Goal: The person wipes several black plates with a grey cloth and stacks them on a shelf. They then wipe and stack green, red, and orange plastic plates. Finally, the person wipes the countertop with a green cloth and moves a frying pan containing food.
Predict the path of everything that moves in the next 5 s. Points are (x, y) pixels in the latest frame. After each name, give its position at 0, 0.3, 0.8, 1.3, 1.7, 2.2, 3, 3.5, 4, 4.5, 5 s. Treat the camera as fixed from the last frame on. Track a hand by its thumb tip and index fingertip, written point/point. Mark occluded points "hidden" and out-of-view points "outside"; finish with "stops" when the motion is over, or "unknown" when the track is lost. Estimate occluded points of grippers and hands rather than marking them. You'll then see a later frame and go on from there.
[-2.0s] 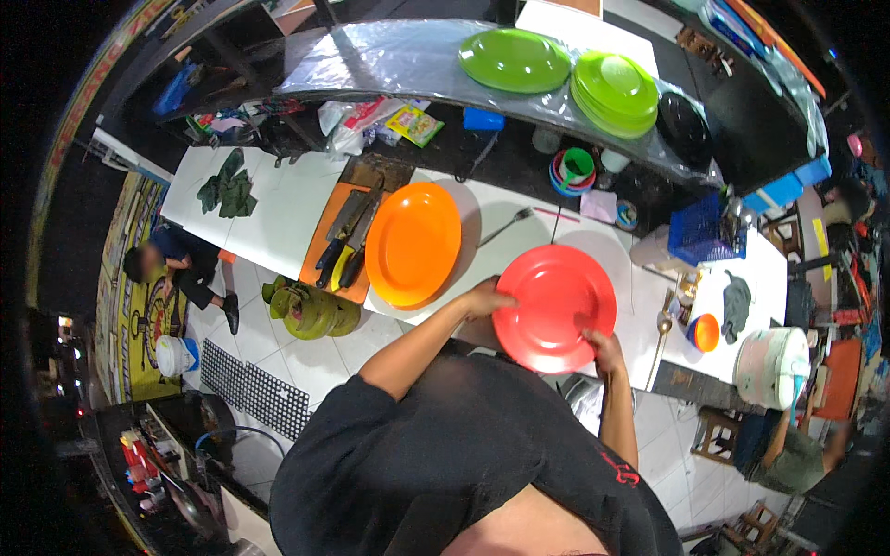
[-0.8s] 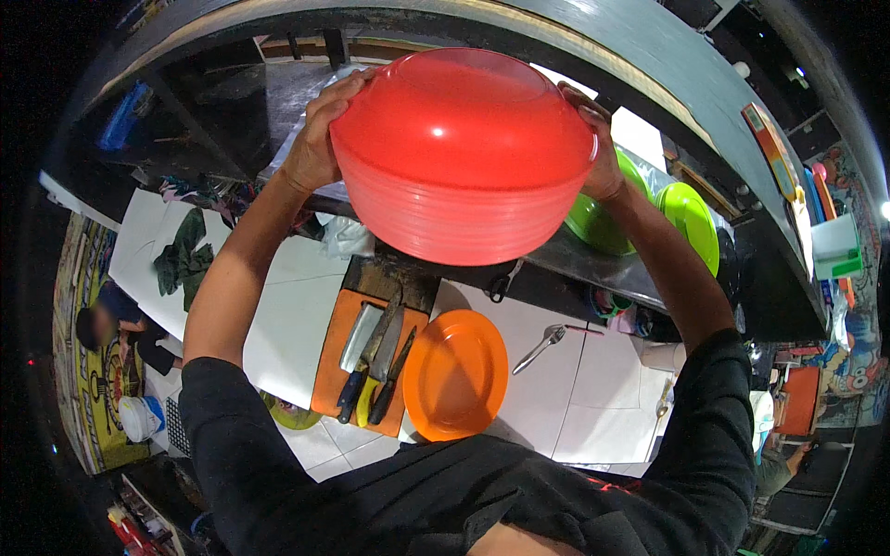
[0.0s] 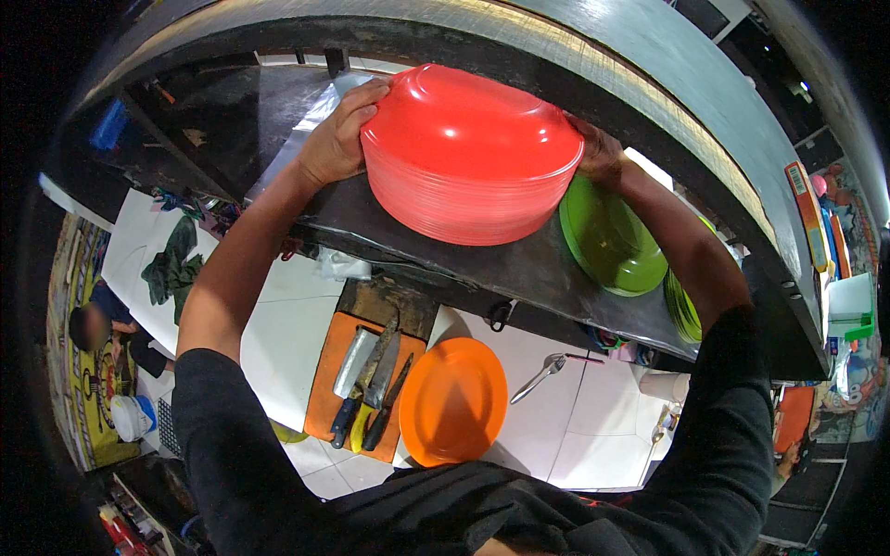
stack of red plates: (471, 153) (473, 157) (468, 171) (480, 169) (476, 163) (497, 164) stops
stack of orange plates: (453, 402) (453, 402) (453, 402) (453, 402) (453, 402) (453, 402) (453, 402) (453, 402) (447, 387) (414, 413) (224, 327)
left hand: (388, 142)/(381, 110) (388, 141)/(386, 115) (380, 153)/(382, 119) (383, 137)/(406, 119) (376, 144)/(415, 104) (358, 184)/(328, 131) (340, 186)/(318, 128) (313, 216)/(283, 175) (428, 424)/(403, 406) (408, 470)/(378, 443) (274, 440)/(216, 436)
right hand: (547, 139)/(540, 111) (549, 133)/(541, 106) (553, 131)/(546, 104) (572, 126)/(563, 99) (574, 126)/(563, 99) (359, 137)/(360, 94) (370, 153)/(369, 139) (622, 398)/(621, 391) (465, 417)/(469, 407) (455, 448)/(453, 412) (311, 337)/(308, 300)

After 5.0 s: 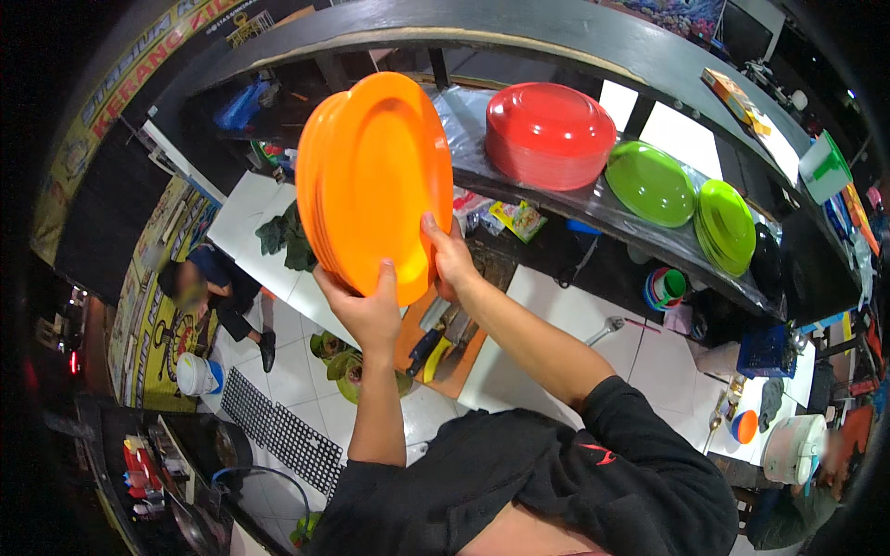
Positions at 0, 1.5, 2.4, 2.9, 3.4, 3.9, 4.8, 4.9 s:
stack of orange plates: (375, 188) (438, 106) (450, 130) stops
metal fork: (604, 332) (604, 332) (604, 332) (604, 332) (607, 327) (579, 400) (459, 363) (462, 352)
long metal spoon: (711, 432) (711, 432) (711, 432) (711, 432) (710, 434) (706, 424) (475, 338) (479, 327)
left hand: (385, 261)/(342, 249) (480, 116)/(477, 102) (434, 254)/(438, 247) (519, 358)/(525, 341) (581, 336)/(577, 323) (558, 410)/(557, 407) (447, 373)/(443, 361) (450, 367)/(445, 353)
right hand: (428, 212)/(426, 204) (437, 145)/(414, 145) (597, 421)/(603, 421) (590, 488)/(591, 488) (700, 450)/(700, 453) (700, 429)/(700, 427) (468, 346)/(468, 348) (468, 332)/(467, 335)

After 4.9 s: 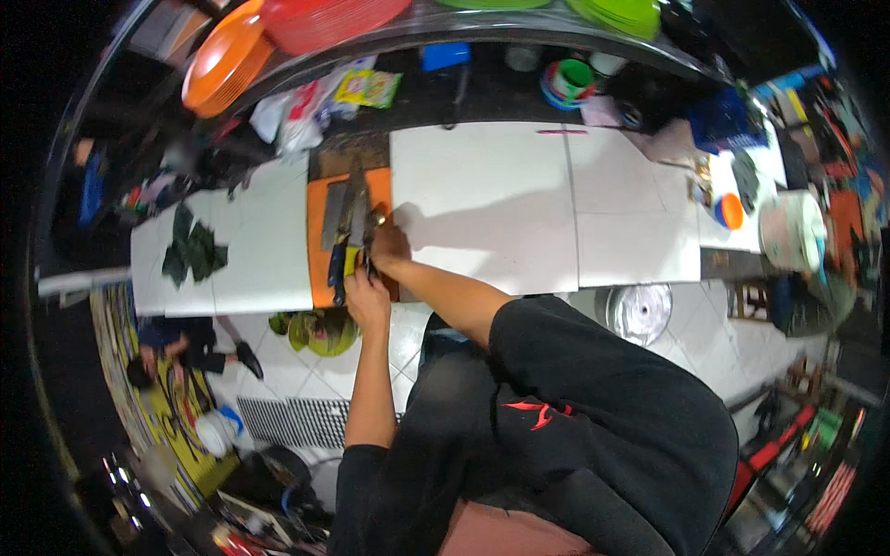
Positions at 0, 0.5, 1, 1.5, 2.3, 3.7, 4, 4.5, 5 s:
clear plastic cup with straw: (664, 141) (664, 141) (664, 141) (656, 133) (599, 205) (626, 201) (626, 201) (571, 205) (687, 202)
clear plastic cup: hidden hidden (688, 145) (697, 146) (668, 201) (686, 202) (710, 220) (682, 213) (692, 211)
black pen: hidden hidden hidden (726, 240) (726, 240) (726, 240) (726, 240) (726, 240) (681, 246)
left hand: (375, 278)/(363, 268) (391, 259)/(373, 256) (475, 195)/(452, 178) (664, 152)/(647, 113) (596, 223)/(557, 189) (643, 232)/(627, 200) (651, 245)/(647, 206) (580, 231)/(541, 196) (689, 227)/(660, 172)
right hand: (376, 233)/(379, 236) (574, 232)/(572, 228) (685, 151)/(685, 134) (674, 165)/(675, 159) (653, 227)/(652, 220) (683, 227)/(684, 220) (682, 240)/(708, 193) (631, 236)/(644, 198) (668, 256)/(670, 246)

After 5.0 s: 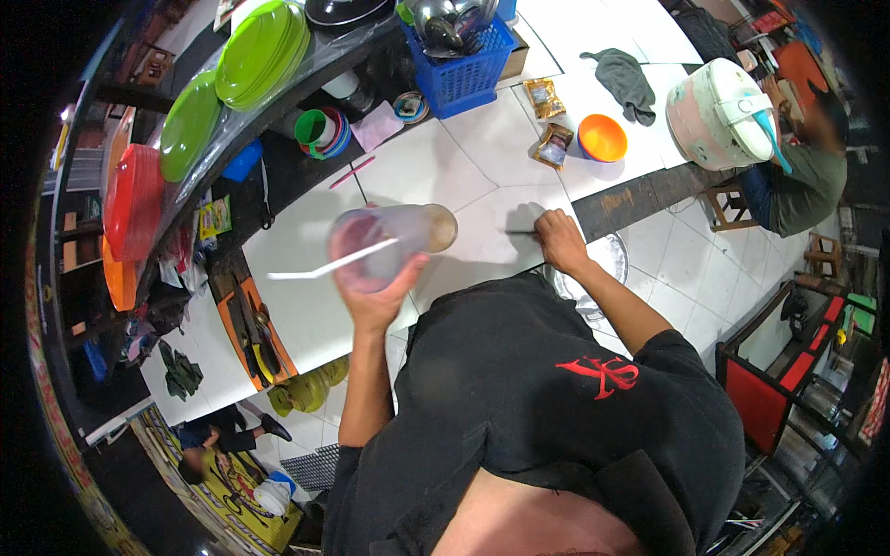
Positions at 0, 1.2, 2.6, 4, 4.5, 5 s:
clear plastic cup with straw: (375, 247) (365, 250) (290, 272) (276, 163) stops
clear plastic cup: (432, 228) (375, 248) (300, 263) hidden hidden hidden
black pen: (523, 232) hidden hidden (484, 288) (580, 399) (671, 369)
pink pen: (352, 172) (352, 172) (352, 172) (488, 290) (567, 376) (664, 367)
left hand: (426, 256)/(361, 216) (408, 253)/(374, 240) (333, 267)/(300, 248) (425, 241)/(424, 224) (559, 344)/(559, 333) (656, 337)/(653, 334)
right hand: (537, 236)/(537, 224) (527, 96)/(541, 92) (389, 71)/(397, 54) (488, 297)/(489, 303) (567, 367)/(562, 367) (657, 366)/(655, 361)

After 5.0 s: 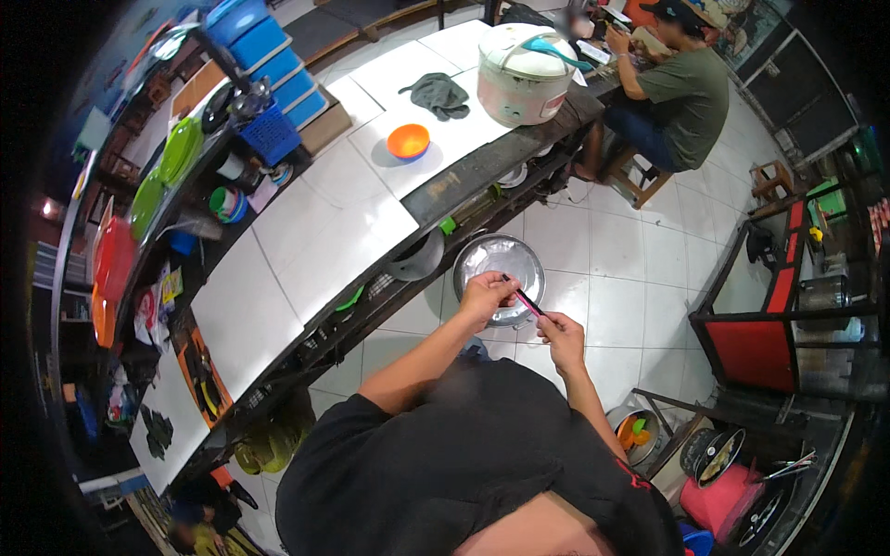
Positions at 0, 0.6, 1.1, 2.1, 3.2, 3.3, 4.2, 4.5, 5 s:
pink pen: (528, 304) (621, 158) (589, 81) hidden hidden hidden hidden hidden hidden
small orange bowl: (407, 140) (407, 140) (407, 140) (407, 140) (522, 440) (498, 450) (217, 316) (203, 196) (224, 292)
small blue bowl: hidden hidden hidden hidden hidden hidden (227, 333) (214, 310) hidden
left hand: (516, 282)/(516, 282) (384, 387)/(381, 392) (600, 418)/(591, 423) (609, 368)/(602, 380) (530, 437)/(510, 439) (516, 447)/(497, 448) (211, 337)/(227, 304) (190, 328)/(213, 295) (229, 299)/(245, 284)
right hand: (541, 316)/(540, 314) (625, 175)/(625, 181) (590, 90)/(595, 100) (438, 180)/(421, 165) (534, 393)/(504, 400) (474, 364)/(445, 362) (235, 283)/(223, 287) (208, 184)/(212, 184) (245, 254)/(250, 243)

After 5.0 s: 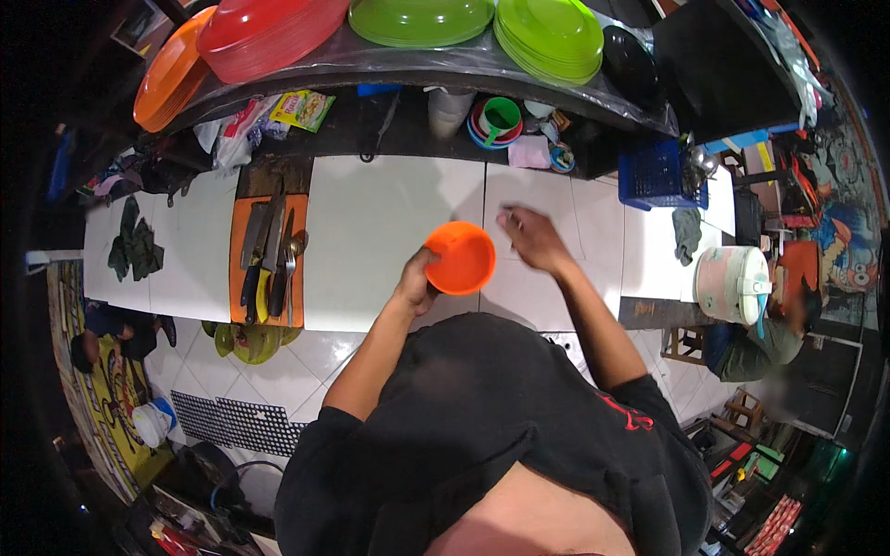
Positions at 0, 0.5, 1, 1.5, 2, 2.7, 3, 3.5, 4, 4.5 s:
small orange bowl: (459, 257) (491, 155) (501, 120) stops
small green strainer cup: (501, 115) (570, 143) (522, 118) (512, 117) stops
green cloth: (122, 238) (122, 238) (122, 238) (122, 238) (122, 238) (121, 243) (121, 240) (55, 307) (266, 408) (411, 368)
left hand: (440, 254)/(456, 241) (474, 166)/(469, 165) (476, 175)/(465, 177) (358, 369)/(349, 367) (214, 312)/(210, 310) (131, 252)/(128, 254) (107, 257)/(108, 258) unknown
right hand: (501, 226)/(503, 208) (567, 170)/(566, 160) (533, 140)/(531, 133) (505, 304)/(498, 294) (496, 272)/(496, 264) (435, 373)/(443, 367) (424, 387)/(431, 382) (153, 300)/(146, 277) (335, 381)/(290, 351) (530, 383)/(522, 364)

